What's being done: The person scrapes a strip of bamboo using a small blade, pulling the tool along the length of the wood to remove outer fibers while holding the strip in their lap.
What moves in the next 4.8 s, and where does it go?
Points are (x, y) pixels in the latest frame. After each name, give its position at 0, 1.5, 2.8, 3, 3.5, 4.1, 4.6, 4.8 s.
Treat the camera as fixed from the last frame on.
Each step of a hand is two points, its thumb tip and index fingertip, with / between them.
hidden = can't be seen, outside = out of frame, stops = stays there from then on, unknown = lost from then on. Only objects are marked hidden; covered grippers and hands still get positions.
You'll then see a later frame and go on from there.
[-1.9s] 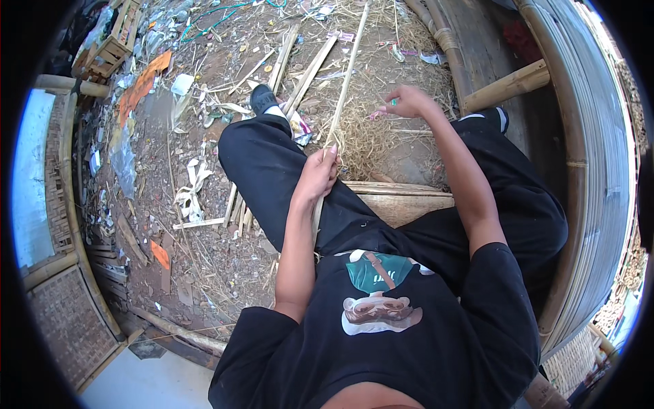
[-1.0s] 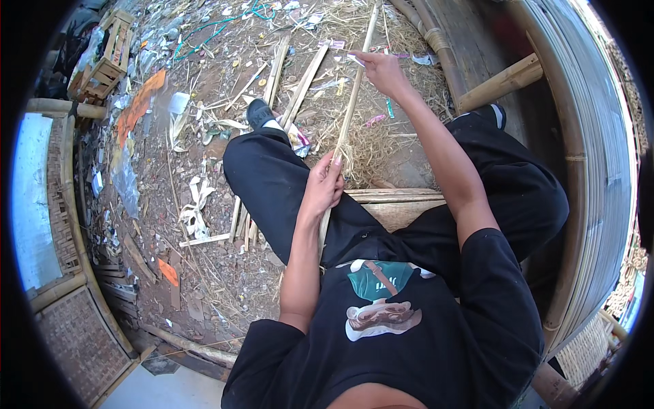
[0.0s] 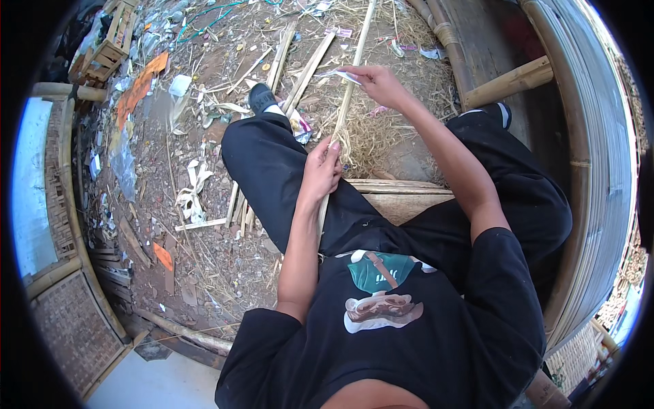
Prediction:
small metal blade: (349, 78) (362, 64) (340, 86) (350, 72) (344, 84) (345, 79) (341, 86) (344, 94)
right hand: (355, 74)/(339, 67) (355, 63)/(350, 54) (344, 87)/(330, 78) (355, 70)/(342, 60) (351, 85)/(338, 72) (350, 80)/(335, 68) (347, 86)/(333, 74) (348, 94)/(334, 80)

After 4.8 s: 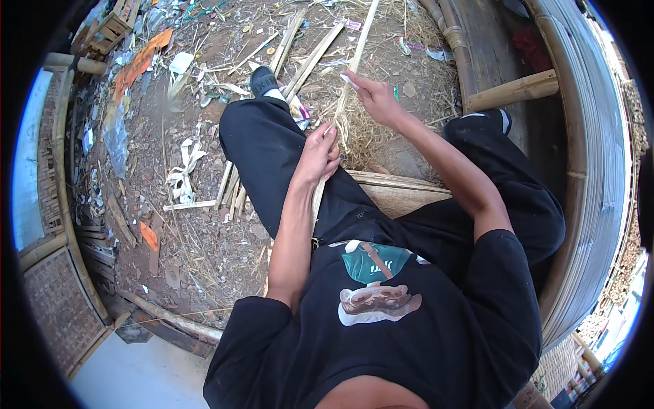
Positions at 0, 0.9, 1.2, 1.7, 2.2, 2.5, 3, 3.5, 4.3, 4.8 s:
long bamboo strip: (340, 108) (334, 116) (336, 115) (340, 122) (342, 110) (340, 116) (339, 117) (336, 127) (339, 101) (328, 101)
small metal blade: (349, 82) (347, 102) (344, 100) (345, 116) (361, 85) (350, 90) (344, 93) (329, 106) (367, 53) (355, 53)
left hand: (334, 123)/(343, 122) (330, 123)/(339, 121) (325, 125)/(336, 117) (311, 113)/(334, 123) (318, 114)/(329, 123) (324, 115)/(335, 142) (327, 116)/(334, 150) (322, 116)/(335, 142) (317, 111)/(334, 139) (341, 73)/(349, 89)
right hand: (354, 82)/(342, 67) (340, 104)/(334, 88) (338, 97)/(336, 89) (352, 115)/(341, 106) (354, 87)/(352, 71) (338, 102)/(341, 79) (343, 97)/(341, 90) (332, 107)/(319, 100) (350, 49)/(355, 59) (334, 59)/(344, 67)

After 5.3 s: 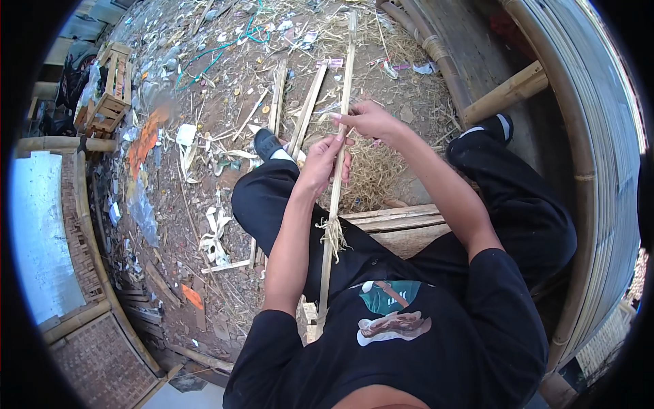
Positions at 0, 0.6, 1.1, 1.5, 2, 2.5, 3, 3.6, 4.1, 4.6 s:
long bamboo strip: (338, 169) (349, 181) (352, 180) (352, 183) (351, 182) (350, 184) (348, 184) (351, 184) (350, 185) (355, 191)
small metal blade: (349, 112) (371, 69) (367, 61) (364, 75) (364, 70) (363, 65) (355, 91) (352, 96) (354, 84) (366, 87)
left hand: (340, 131)/(352, 141) (353, 139)/(366, 139) (361, 143)/(368, 138) (360, 148)/(364, 146) (351, 138)/(363, 149) (351, 138)/(357, 162) (350, 135)/(356, 155) (351, 135)/(356, 153) (353, 138)/(355, 150) (363, 145)/(362, 154)
right hand: (334, 115)/(342, 123) (372, 73)/(362, 61) (378, 60)/(360, 51) (371, 74)/(354, 66) (368, 72)/(355, 60) (366, 64)/(355, 55) (364, 90)/(348, 81) (356, 97)/(341, 89) (363, 83)/(346, 74) (371, 89)/(356, 82)

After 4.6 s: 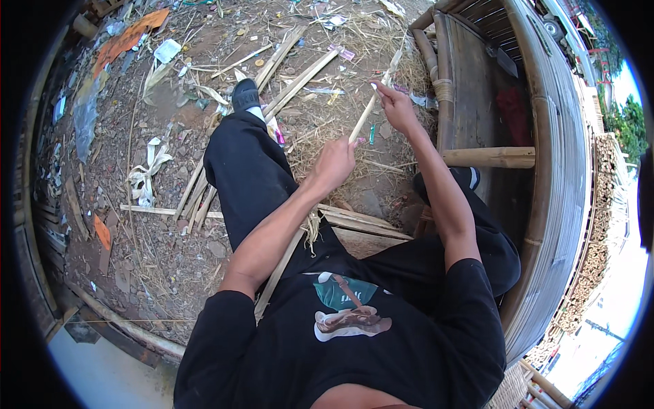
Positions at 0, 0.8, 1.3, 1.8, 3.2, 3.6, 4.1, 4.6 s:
small metal blade: (378, 90) (382, 87) (376, 91) (371, 93) (375, 99) (378, 97) (376, 102) (375, 108)
left hand: (356, 139)/(348, 147) (363, 133)/(352, 144) (367, 139)/(352, 147) (362, 147)/(359, 149) (366, 155)/(346, 155) (363, 158)/(345, 156) (360, 161)/(343, 160) (360, 163)/(344, 161)

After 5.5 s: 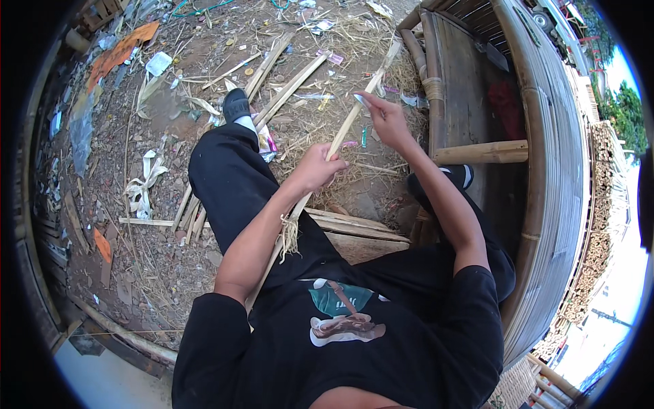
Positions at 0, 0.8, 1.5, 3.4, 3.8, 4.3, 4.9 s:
long bamboo strip: (315, 183) (317, 182) (314, 184) (313, 164) (316, 157) (331, 128) (335, 133)
small metal blade: (362, 100) (363, 98) (400, 86) (395, 79) (397, 68) (381, 59) (377, 47)
left hand: (349, 161)/(333, 160) (352, 159)/(337, 159) (351, 159)/(333, 160) (337, 145)/(329, 153) (345, 121)/(335, 142) (359, 86)/(360, 93) (366, 91)/(368, 88)
right hand: (365, 104)/(354, 91) (368, 102)/(362, 84) (398, 87)/(399, 74) (386, 84)/(393, 83) (396, 65)/(396, 70) (384, 60)/(381, 59) (381, 50)/(376, 39)

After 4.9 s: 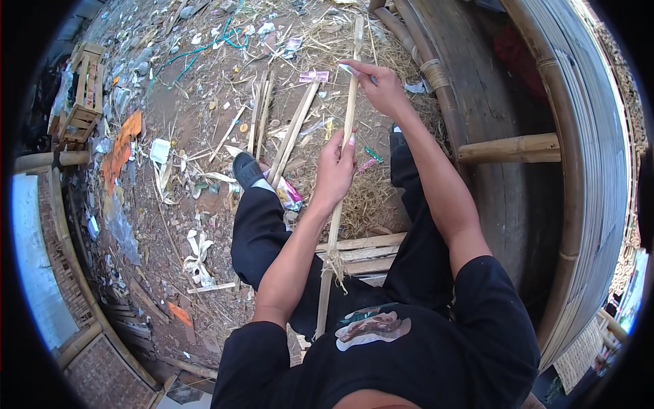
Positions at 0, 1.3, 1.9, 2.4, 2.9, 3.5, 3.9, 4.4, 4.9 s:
long bamboo strip: (339, 194) (334, 204) (341, 197) (343, 207) (341, 198) (336, 203) (330, 201) (318, 188) (326, 180)
small metal blade: (348, 70) (347, 93) (353, 79) (356, 85) (345, 95) (342, 94) (338, 99) (321, 110) (338, 70)
left hand: (355, 137)/(357, 126) (350, 141)/(356, 136) (352, 130)/(355, 145) (357, 137)/(357, 154) (351, 133)/(352, 136) (350, 140)/(351, 133) (345, 137)/(347, 130) (329, 123)/(334, 119) (331, 118)/(340, 119)
right hand: (354, 71)/(342, 60) (351, 92)/(339, 81) (355, 80)/(344, 68) (359, 83)/(349, 74) (346, 95)/(335, 89) (348, 93)/(338, 84) (342, 98)/(330, 90) (328, 105)/(315, 101) (336, 73)/(334, 73)

